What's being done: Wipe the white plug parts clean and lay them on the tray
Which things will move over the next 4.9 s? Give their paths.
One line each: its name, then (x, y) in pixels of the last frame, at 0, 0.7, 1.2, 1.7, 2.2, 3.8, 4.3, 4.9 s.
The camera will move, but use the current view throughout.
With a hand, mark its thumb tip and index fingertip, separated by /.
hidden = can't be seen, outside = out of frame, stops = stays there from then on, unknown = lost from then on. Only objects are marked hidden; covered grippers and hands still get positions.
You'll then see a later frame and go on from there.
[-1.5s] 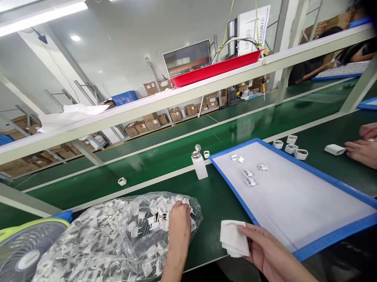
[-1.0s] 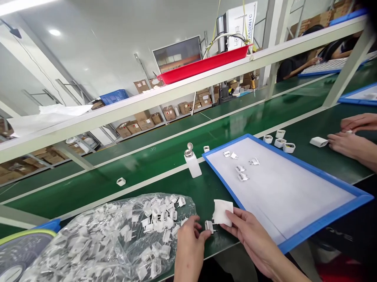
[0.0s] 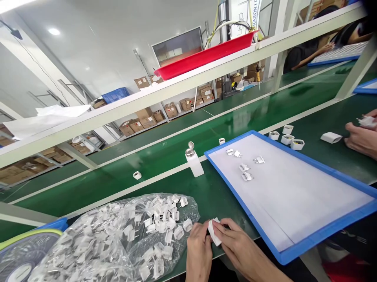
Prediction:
white wiping cloth: (214, 232) (214, 224) (219, 242) (211, 247) (236, 227) hidden hidden (252, 228)
white plug part: hidden (208, 238) (200, 227) (204, 227) (201, 233) (220, 222) (252, 202) (282, 184)
left hand: (204, 234)/(216, 224) (200, 244)/(207, 229) (200, 235)/(197, 221) (197, 241)/(201, 225) (204, 238)/(202, 229) (230, 229)/(226, 216) unknown
right hand: (222, 240)/(205, 231) (218, 218)/(213, 223) (220, 243)/(209, 236) (222, 258)/(201, 244) (235, 225)/(237, 234) unknown

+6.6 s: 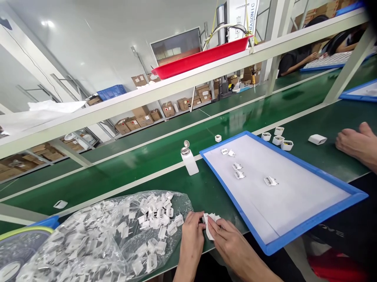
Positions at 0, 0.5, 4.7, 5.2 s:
white plug part: (204, 219) (204, 219) hidden (210, 263)

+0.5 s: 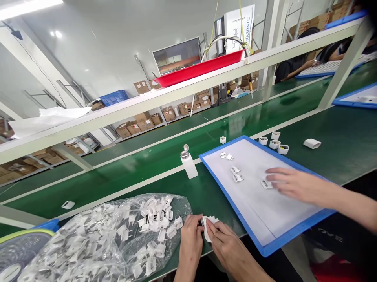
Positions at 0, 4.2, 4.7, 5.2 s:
white wiping cloth: (209, 227) hidden hidden (283, 211)
white plug part: (203, 222) hidden (207, 260) (243, 197)

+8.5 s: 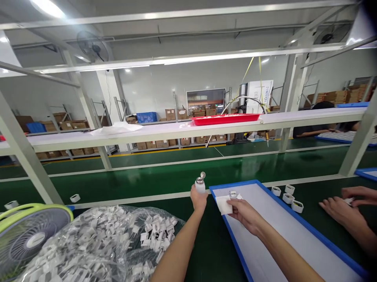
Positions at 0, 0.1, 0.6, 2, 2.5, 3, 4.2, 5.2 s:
white wiping cloth: (224, 204) (226, 199) (217, 195) (218, 196) (217, 197) (218, 196) (227, 250) outside
left hand: (206, 189)/(200, 184) (205, 190)/(201, 184) (201, 195)/(207, 178) (200, 190)/(211, 177) (201, 191)/(212, 177) (200, 194)/(209, 179) (187, 199)/(186, 195) (196, 262)/(208, 269)
right hand: (226, 199)/(225, 199) (227, 193)/(226, 193) (221, 186)/(218, 185) (224, 189)/(220, 188) (223, 190)/(220, 189) (224, 189)/(220, 188) (228, 244)/(225, 242) (223, 272)/(219, 271)

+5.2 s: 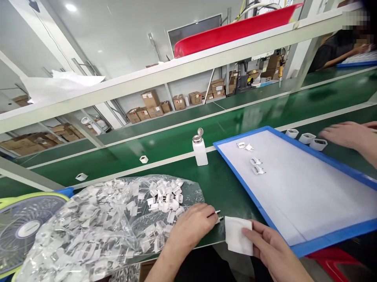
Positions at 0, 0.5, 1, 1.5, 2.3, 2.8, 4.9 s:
white wiping cloth: (239, 236) (227, 201) (217, 232) (224, 216) (217, 213) (227, 213) hidden
white plug part: (215, 217) (216, 215) (217, 216) (214, 215) (215, 216) (215, 217) (224, 217)
left hand: (207, 218)/(221, 221) (209, 219)/(217, 207) (204, 218)/(216, 212) (207, 219)/(216, 211) (205, 219)/(217, 212) (218, 221)/(214, 209) (232, 230)/(229, 224)
right hand: (239, 227)/(232, 222) (234, 212)/(223, 200) (228, 240)/(214, 227) (234, 229)/(225, 209) (221, 219)/(207, 217) (234, 209)/(227, 211) unknown

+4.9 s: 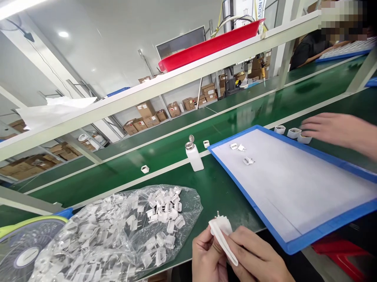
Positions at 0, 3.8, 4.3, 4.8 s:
white wiping cloth: hidden (320, 224) (267, 234) (231, 241)
white plug part: (217, 220) (267, 164) (274, 167) hidden
left hand: (224, 233)/(223, 227) (270, 166)/(262, 158) (235, 190)/(234, 177) (173, 211)/(179, 212)

